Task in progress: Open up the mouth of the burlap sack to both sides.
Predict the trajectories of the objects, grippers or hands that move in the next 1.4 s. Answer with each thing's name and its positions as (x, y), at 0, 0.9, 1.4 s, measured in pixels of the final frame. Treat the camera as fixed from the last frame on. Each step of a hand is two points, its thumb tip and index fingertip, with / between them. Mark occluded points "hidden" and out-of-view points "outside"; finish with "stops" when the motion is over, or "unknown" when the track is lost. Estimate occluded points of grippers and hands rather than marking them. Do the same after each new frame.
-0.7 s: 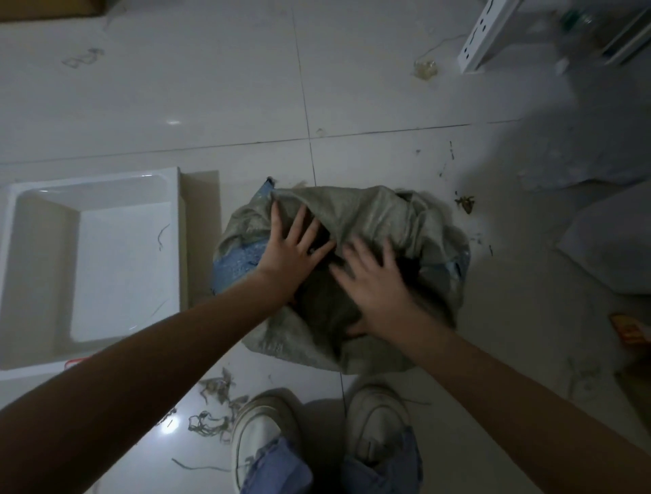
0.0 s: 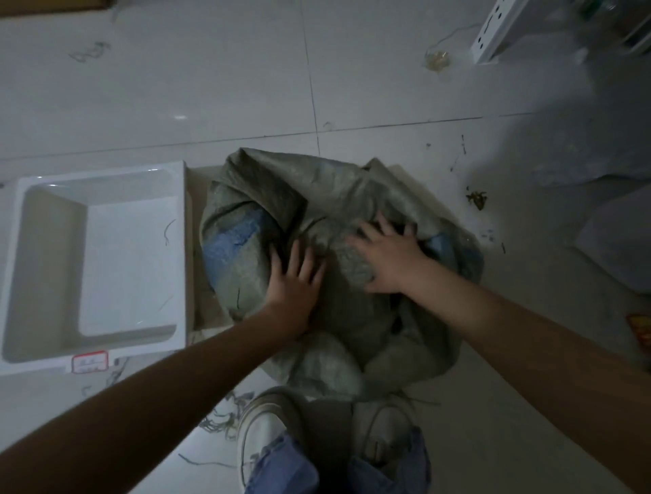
gray-green woven sack with blue patches: (339, 275) (324, 262) (323, 251)
left hand: (316, 313)/(321, 254) (263, 246)/(277, 183) (297, 302)/(303, 239)
right hand: (361, 284)/(344, 229) (391, 346)/(361, 285) (357, 251)/(366, 182)

